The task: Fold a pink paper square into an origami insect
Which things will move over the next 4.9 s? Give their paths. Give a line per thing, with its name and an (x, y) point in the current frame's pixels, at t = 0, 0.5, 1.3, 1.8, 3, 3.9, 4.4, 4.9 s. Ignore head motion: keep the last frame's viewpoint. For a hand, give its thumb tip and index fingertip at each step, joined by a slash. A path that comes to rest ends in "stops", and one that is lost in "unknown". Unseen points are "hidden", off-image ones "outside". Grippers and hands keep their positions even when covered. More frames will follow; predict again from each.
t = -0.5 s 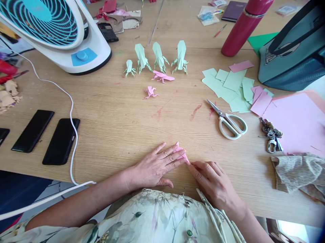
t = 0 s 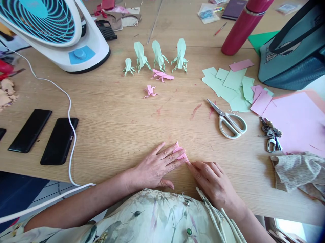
left hand: (177, 191)/(186, 159) (178, 191)/(188, 160) (181, 197)/(191, 164) (181, 198)/(190, 163) (180, 197)/(186, 157) (179, 193)/(185, 156) (179, 187)/(185, 157) (181, 190)/(184, 156)
right hand: (198, 178)/(185, 166) (199, 179)/(187, 167) (200, 178)/(191, 169) (199, 173)/(189, 162) (193, 174)/(183, 163) (192, 171)/(184, 161) (190, 173)/(185, 162) (189, 174)/(184, 164)

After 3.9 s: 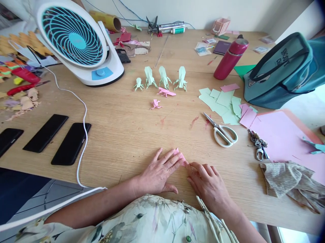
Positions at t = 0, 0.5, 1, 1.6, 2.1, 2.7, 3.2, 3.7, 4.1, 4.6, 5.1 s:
partly folded pink paper square: (180, 157) (178, 156) (178, 158) (176, 157) (170, 178) (161, 211) (178, 136) (169, 132) (173, 135) (175, 132) (175, 139)
left hand: (180, 196)/(185, 161) (180, 190)/(185, 162) (182, 193)/(184, 160) (182, 191)/(184, 160) (183, 188)/(182, 159) (177, 92)/(182, 102) (173, 131)/(182, 134) (177, 132)/(173, 133) (178, 135)/(176, 135) (178, 133)/(174, 136) (175, 136)/(179, 139)
right hand: (191, 175)/(184, 165) (190, 177)/(185, 166) (189, 178)/(184, 168) (179, 176)/(182, 159) (178, 176)/(181, 159) (174, 216)/(161, 214) (180, 144)/(175, 141) (172, 134)/(175, 137) (177, 134)/(179, 138) (176, 135)/(179, 139) (179, 137)/(179, 139)

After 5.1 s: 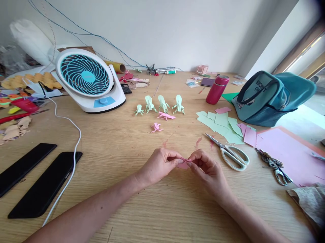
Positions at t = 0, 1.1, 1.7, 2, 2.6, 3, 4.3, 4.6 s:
partly folded pink paper square: (183, 164) (190, 210) (188, 206) (189, 205) (194, 210) (194, 210) (190, 208) (191, 206)
left hand: (184, 161)/(188, 164) (190, 206)/(185, 214) (185, 219)/(192, 208) (181, 221)/(193, 208) (181, 221)/(194, 203) (183, 222)/(196, 207) (191, 206)/(193, 208) (189, 204)/(192, 207)
right hand: (188, 162)/(189, 164) (198, 207)/(196, 211) (206, 225)/(191, 212) (205, 226)/(191, 214) (207, 227)/(195, 216) (205, 228)/(196, 219) (199, 208)/(199, 215) (199, 205)/(201, 213)

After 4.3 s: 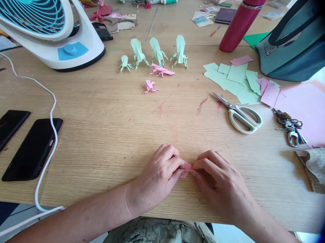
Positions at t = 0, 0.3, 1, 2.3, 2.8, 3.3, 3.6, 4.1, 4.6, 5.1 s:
partly folded pink paper square: (186, 169) (187, 168) (187, 167) (185, 165) (186, 167) (186, 168) (188, 171) (191, 159) (188, 141) (198, 121)
left hand: (186, 169)/(188, 170) (185, 166)/(187, 169) (186, 165)/(184, 170) (183, 166)/(186, 164) (183, 164)/(191, 164) (183, 166)/(190, 163) (186, 169)/(186, 171) (198, 152)/(187, 155) (204, 138)/(189, 131) (214, 120)/(197, 113)
right hand: (195, 169)/(194, 175) (196, 167)/(197, 174) (194, 165)/(196, 169) (199, 184)/(187, 171) (203, 186)/(189, 175) (200, 185)/(191, 172) (204, 187)/(196, 172) (206, 173)/(200, 162) (187, 135)/(189, 142) (198, 116)/(196, 124)

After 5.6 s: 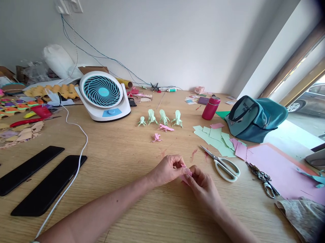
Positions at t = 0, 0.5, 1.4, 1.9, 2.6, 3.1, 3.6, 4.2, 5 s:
left hand: (192, 171)/(182, 172) (188, 168)/(182, 172) (191, 172)/(181, 175) (186, 167)/(180, 172) (183, 162)/(185, 166) (185, 168)/(187, 169) (187, 175)/(187, 175) (190, 180)/(187, 179) (190, 176)/(190, 175)
right hand: (184, 173)/(186, 182) (183, 175)/(187, 184) (183, 177)/(184, 187) (183, 175)/(184, 183) (187, 172)/(186, 180) (188, 171)/(188, 183) (188, 174)/(185, 187) (188, 173)/(183, 186) (191, 170)/(184, 178)

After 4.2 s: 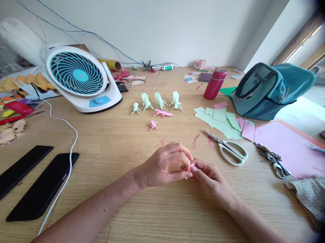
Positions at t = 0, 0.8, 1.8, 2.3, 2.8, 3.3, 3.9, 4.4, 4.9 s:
partly folded pink paper square: (190, 171) (194, 164) (191, 165) (191, 164) (189, 162) (189, 162) (190, 164) (192, 165) (192, 163)
left hand: (193, 174)/(190, 173) (193, 169)/(192, 168) (187, 161)/(191, 163) (189, 162)/(189, 163) (185, 157)/(183, 161) (188, 161)/(186, 162) (187, 160)/(187, 165) (188, 159)/(187, 165) (191, 162)/(190, 159)
right hand: (190, 165)/(185, 178) (193, 162)/(186, 169) (193, 163)/(183, 167) (193, 160)/(183, 164) (188, 165)/(186, 168) (186, 168)/(185, 166) (186, 170)/(180, 167) (187, 172)/(182, 169) (190, 168)/(186, 171)

